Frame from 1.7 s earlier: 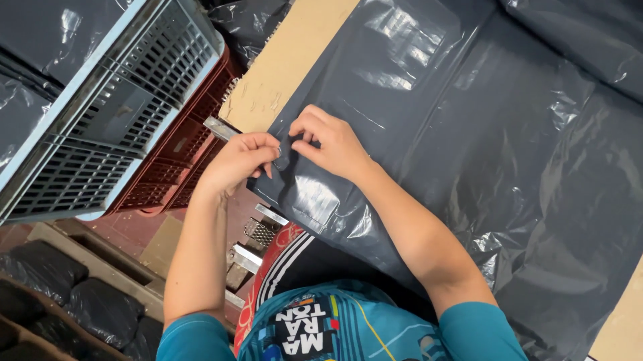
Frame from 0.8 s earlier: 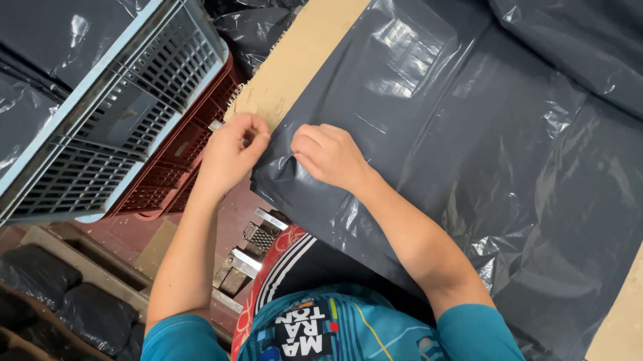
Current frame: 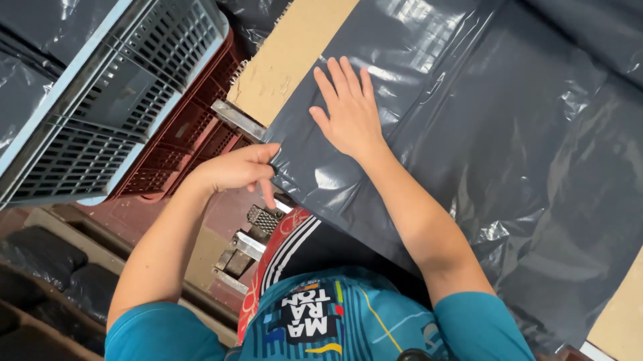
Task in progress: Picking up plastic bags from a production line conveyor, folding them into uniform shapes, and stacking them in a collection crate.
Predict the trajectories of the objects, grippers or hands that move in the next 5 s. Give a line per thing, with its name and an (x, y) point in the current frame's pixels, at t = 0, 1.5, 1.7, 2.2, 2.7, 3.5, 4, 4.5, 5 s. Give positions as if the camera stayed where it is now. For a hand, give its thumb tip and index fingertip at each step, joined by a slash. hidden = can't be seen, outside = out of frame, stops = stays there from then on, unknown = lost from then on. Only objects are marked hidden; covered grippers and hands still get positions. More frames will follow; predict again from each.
dark gray plastic bag: (497, 145) (525, 120) (535, 125) (524, 171) (521, 192) (573, 47) (587, 61) (559, 89) (498, 149)
left hand: (272, 177)/(301, 153) (337, 106)/(289, 101) (336, 106)/(293, 100) (251, 130)/(248, 134) outside/(321, 26) (342, 34)/(325, 35) (326, 43)/(313, 61) (305, 80)/(296, 89) (278, 132)/(258, 126)
right hand: (313, 108)/(317, 73) (572, 278)/(624, 289) (588, 279)/(593, 277) outside/(609, 360) outside (638, 215)/outside (638, 260)/outside (632, 288)/outside (608, 322)/(640, 303)

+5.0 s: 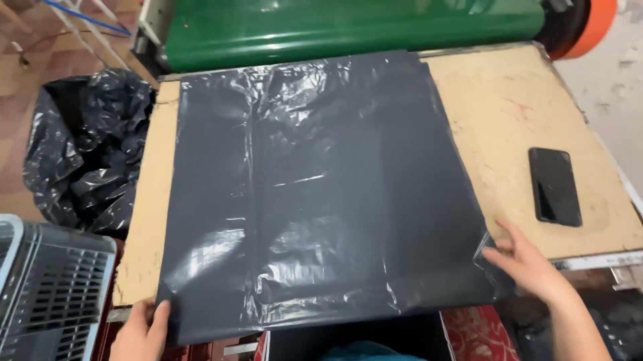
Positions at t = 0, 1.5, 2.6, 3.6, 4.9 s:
dark gray plastic bag: (321, 196) (326, 176) (329, 214) (317, 174) (323, 176)
left hand: (169, 300)/(158, 305) (255, 143)/(245, 121) (205, 145)/(206, 131) (171, 230)/(177, 211) (227, 234)/(213, 206)
right hand: (483, 246)/(494, 215) (439, 89)/(450, 74) (398, 119)/(395, 108) (451, 184)/(442, 199) (358, 177)/(360, 157)

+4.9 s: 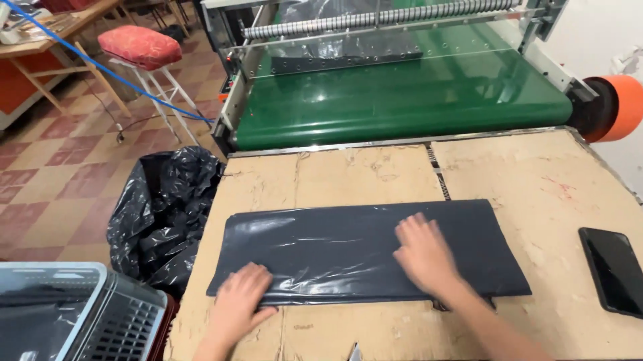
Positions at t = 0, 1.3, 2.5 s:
dark gray plastic bag: (367, 251) (409, 263) outside
left hand: (273, 302)/(264, 272) (343, 262)/(336, 272) outside
right hand: (401, 253)/(403, 234) (436, 310)/(438, 293) (441, 269)/(443, 254)

